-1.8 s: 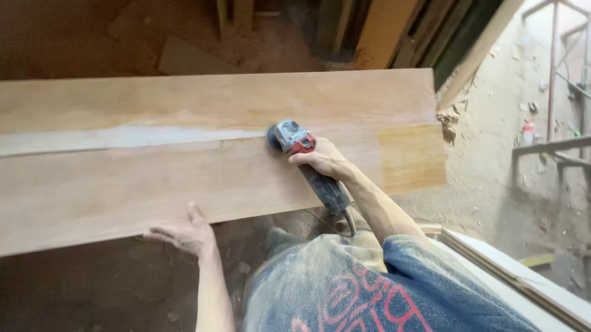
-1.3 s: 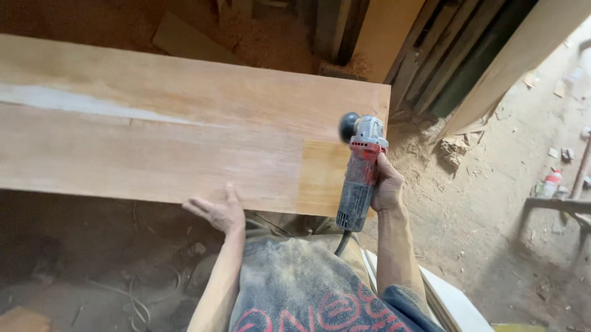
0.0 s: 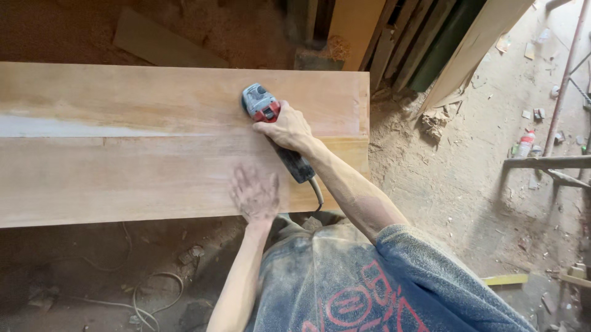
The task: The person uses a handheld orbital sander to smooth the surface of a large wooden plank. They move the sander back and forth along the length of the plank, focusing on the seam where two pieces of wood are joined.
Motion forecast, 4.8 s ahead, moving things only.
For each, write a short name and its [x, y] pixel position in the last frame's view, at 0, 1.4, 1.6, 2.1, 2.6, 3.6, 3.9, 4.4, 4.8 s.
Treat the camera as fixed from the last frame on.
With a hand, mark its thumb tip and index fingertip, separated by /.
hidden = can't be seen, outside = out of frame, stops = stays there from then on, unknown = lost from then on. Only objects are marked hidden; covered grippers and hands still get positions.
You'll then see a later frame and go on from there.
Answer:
red and grey corded handheld sander: [276, 130] [338, 103] [369, 114] [451, 126] [348, 120] [252, 40] [178, 41] [143, 151] [155, 152]
long wooden plank with a white seam streak: [180, 143] [180, 143] [180, 143] [180, 143] [132, 152] [120, 164] [110, 183] [115, 205] [39, 227]
left hand: [277, 176]/[251, 164] [264, 168]/[232, 187] [295, 153]/[258, 143] [254, 207]/[217, 218] [242, 207]/[241, 226] [229, 229]/[246, 240] [222, 250]/[242, 271] [222, 256]/[245, 268] [218, 258]/[240, 267]
right hand: [257, 127]/[278, 110] [374, 75]/[349, 81] [389, 106]/[375, 104] [458, 126]/[455, 110] [356, 138]/[356, 123] [305, 104]/[310, 64] [265, 106]/[258, 71] [237, 116]/[228, 79] [233, 107]/[223, 70]

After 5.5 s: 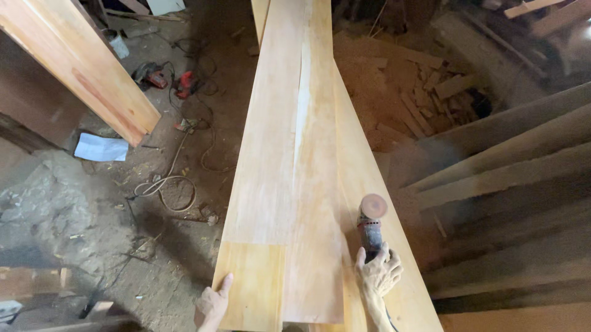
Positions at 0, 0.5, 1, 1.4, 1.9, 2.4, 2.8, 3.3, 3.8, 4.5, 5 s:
red and grey corded handheld sander: [372, 236] [372, 244] [372, 244] [372, 244] [372, 244] [372, 244] [372, 244] [383, 237] [379, 262] outside [396, 318]
long wooden plank with a white seam streak: [294, 157] [284, 161] [265, 171] [273, 177] [282, 173] [340, 154] [314, 168] [297, 162] [267, 173] [326, 195] [350, 209]
left hand: [231, 275]/[212, 293] [233, 283]/[219, 304] [172, 279]/[149, 299] [175, 274]/[151, 291] [201, 272]/[187, 295] [325, 277]/[323, 287] [347, 215]/[342, 227] [311, 222]/[305, 215] [236, 231]/[239, 218] [317, 263]/[313, 264] [343, 273]/[330, 275]
right hand: [360, 252]/[385, 244] [325, 285]/[350, 283] [264, 304]/[288, 307] [261, 312]/[286, 317] [296, 307]/[304, 311] [374, 256]/[388, 248] [327, 259]/[334, 255] [370, 263]/[402, 254] [371, 285]/[379, 285] outside outside

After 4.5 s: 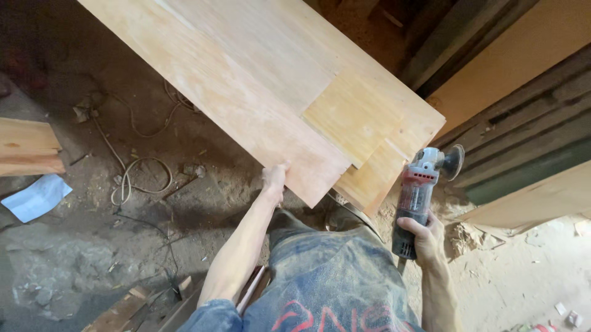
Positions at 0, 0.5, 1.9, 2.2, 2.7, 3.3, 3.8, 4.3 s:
red and grey corded handheld sander: [416, 199] [388, 172] [200, 70] [114, 31] outside outside outside outside
long wooden plank with a white seam streak: [245, 78] [279, 70] [212, 33] [203, 14] stops
left hand: [289, 162]/[286, 162] [317, 147]/[307, 154] [199, 86]/[204, 97] [145, 66]/[154, 79] [50, 47]/[67, 55] outside outside outside
right hand: [403, 220]/[407, 211] [383, 194]/[379, 188] [231, 98]/[230, 101] [164, 73]/[169, 75] [75, 24]/[83, 32] outside [74, 12]/[84, 9] outside

